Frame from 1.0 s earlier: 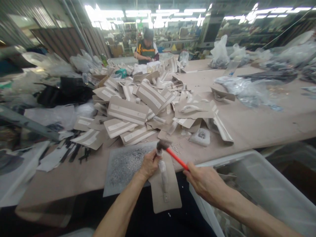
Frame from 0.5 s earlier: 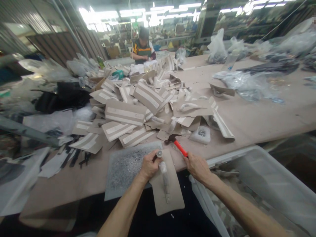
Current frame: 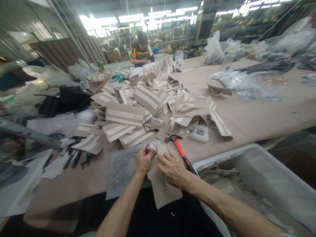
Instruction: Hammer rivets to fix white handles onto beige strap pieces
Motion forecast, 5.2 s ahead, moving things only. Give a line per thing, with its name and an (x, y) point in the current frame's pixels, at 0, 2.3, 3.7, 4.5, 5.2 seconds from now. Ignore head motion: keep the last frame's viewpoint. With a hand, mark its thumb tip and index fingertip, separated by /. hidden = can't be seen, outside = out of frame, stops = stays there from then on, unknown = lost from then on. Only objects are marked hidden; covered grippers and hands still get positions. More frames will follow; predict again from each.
white-wrapped metal rivet punch: (151, 148) (132, 156) stops
beige strap piece with white handle: (169, 128) (169, 128) (169, 128) (169, 127) (165, 173)
left hand: (155, 149)/(154, 148) (135, 157)/(136, 155) stops
right hand: (163, 172)/(160, 169) (99, 186)/(103, 176) (165, 165)/(164, 159) (169, 119)/(169, 121) (162, 169)/(160, 160)

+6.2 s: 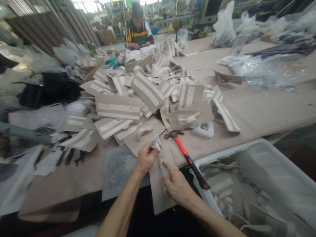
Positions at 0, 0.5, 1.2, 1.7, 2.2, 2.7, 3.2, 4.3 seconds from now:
red and black claw hammer: (187, 155) (186, 155) (194, 149) (197, 157) (187, 150) (186, 158) (186, 158) (190, 157)
white-wrapped metal rivet punch: (155, 145) (155, 148) (157, 150) (158, 150) (158, 151) (140, 137) (154, 149) (158, 151)
beige strap piece with white handle: (163, 180) (165, 179) (165, 178) (165, 179) (165, 180) (154, 178) (168, 182) (167, 180)
left hand: (158, 148)/(158, 145) (158, 151)/(158, 147) (159, 153)/(161, 151) (159, 154)/(161, 153) (159, 155)/(162, 153) (147, 139)/(146, 137) (159, 152)/(158, 149) (160, 154)/(162, 154)
right hand: (164, 176)/(161, 162) (186, 160)/(187, 154) (188, 157)/(191, 162) (196, 162)/(199, 167) (186, 155)/(184, 148) (167, 174)/(164, 172) (164, 165)/(167, 157) (186, 152)/(187, 159)

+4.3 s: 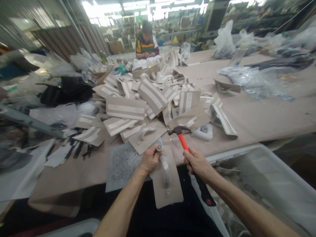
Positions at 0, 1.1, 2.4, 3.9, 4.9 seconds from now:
red and black claw hammer: (188, 153) (182, 148) (185, 151) (185, 151) (184, 148)
white-wrapped metal rivet punch: (159, 149) (160, 150) (152, 145) (156, 144) (159, 145)
beige strap piece with white handle: (148, 135) (148, 135) (141, 136) (163, 170) (165, 174)
left hand: (161, 151)/(163, 151) (161, 153)/(163, 152) (154, 147)/(154, 143) (159, 146)/(160, 145) (160, 149)/(162, 149)
right hand: (185, 150)/(186, 156) (180, 150)/(181, 149) (145, 127)/(145, 126) (162, 166)/(161, 164) (182, 150)/(184, 154)

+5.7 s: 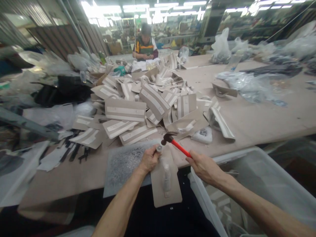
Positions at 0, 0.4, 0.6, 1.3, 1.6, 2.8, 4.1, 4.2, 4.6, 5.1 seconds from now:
white-wrapped metal rivet punch: (159, 149) (159, 149) (157, 146) (152, 145) (153, 145) (157, 148) (134, 151) (134, 151) (136, 153) (137, 152)
beige strap piece with white handle: (166, 178) (166, 178) (166, 176) (162, 173) (161, 174) (164, 177) (156, 167) hidden hidden hidden
beige strap piece with white handle: (188, 124) (188, 124) (188, 124) (188, 124) (188, 124) (188, 124) (188, 124) (188, 124) (188, 124) (185, 117)
left hand: (160, 153)/(162, 153) (161, 153)/(162, 152) (162, 151)/(161, 147) (158, 148)/(156, 145) (157, 147)/(157, 146) (159, 150)/(160, 150) (138, 151)/(136, 149) unknown
right hand: (187, 157)/(190, 161) (181, 160)/(175, 149) (169, 171)/(159, 166) (156, 171)/(160, 162) (155, 173)/(160, 163) (185, 151)/(188, 155) (162, 154)/(158, 148) unknown

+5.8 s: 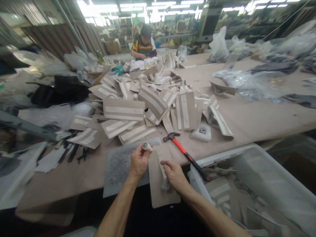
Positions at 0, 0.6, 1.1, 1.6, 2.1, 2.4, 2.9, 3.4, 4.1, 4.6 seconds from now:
red and black claw hammer: (187, 155) (186, 153) (186, 149) (209, 133) (185, 153) (189, 156) (189, 156) (189, 156) (185, 157) (185, 158)
white-wrapped metal rivet punch: (147, 147) (155, 147) (157, 147) (158, 149) (158, 149) (157, 147) (137, 137) (153, 150) stops
beige strap piece with white handle: (163, 176) (165, 175) (165, 178) (165, 177) (165, 179) (167, 178) (170, 186) (166, 181) (165, 171) (162, 163)
left hand: (151, 150)/(150, 146) (158, 149)/(159, 147) (159, 150)/(160, 149) (159, 152)/(161, 151) (160, 153)/(162, 151) (160, 152)/(160, 148) (143, 139)/(141, 137) (157, 151)/(156, 149) stops
right hand: (164, 165)/(159, 163) (187, 157)/(188, 155) (181, 147)/(182, 152) (196, 140)/(196, 143) (186, 155)/(188, 157) (168, 169)/(159, 163) (162, 165)/(164, 162) (170, 163)/(170, 154) (186, 158)/(184, 153) (161, 180)/(157, 167)

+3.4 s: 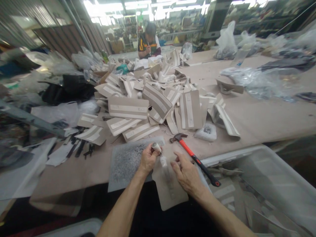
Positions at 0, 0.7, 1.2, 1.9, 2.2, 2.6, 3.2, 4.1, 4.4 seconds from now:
red and black claw hammer: (193, 155) (189, 155) (188, 156) (188, 156) (189, 157) (198, 142) (185, 159) (192, 149) (192, 149)
white-wrapped metal rivet punch: (157, 147) (156, 147) (156, 146) (158, 148) (160, 151) (161, 150) (161, 153) (145, 148) (143, 148)
beige strap piece with white handle: (169, 178) (168, 174) (165, 168) (168, 173) (168, 177) (167, 178) (168, 181) (175, 163) hidden
left hand: (160, 149)/(159, 146) (160, 147)/(159, 146) (159, 148)/(159, 146) (161, 151)/(162, 148) (161, 153)/(163, 151) (161, 153)/(163, 151) (161, 154)/(164, 153) (150, 147)/(149, 147) unknown
right hand: (173, 160)/(173, 152) (189, 156)/(188, 151) (164, 177)/(160, 165) (167, 171)/(165, 158) (190, 161)/(189, 156) (191, 147)/(194, 153) (187, 161)/(190, 166) (175, 145)/(172, 145) (131, 131)/(129, 123)

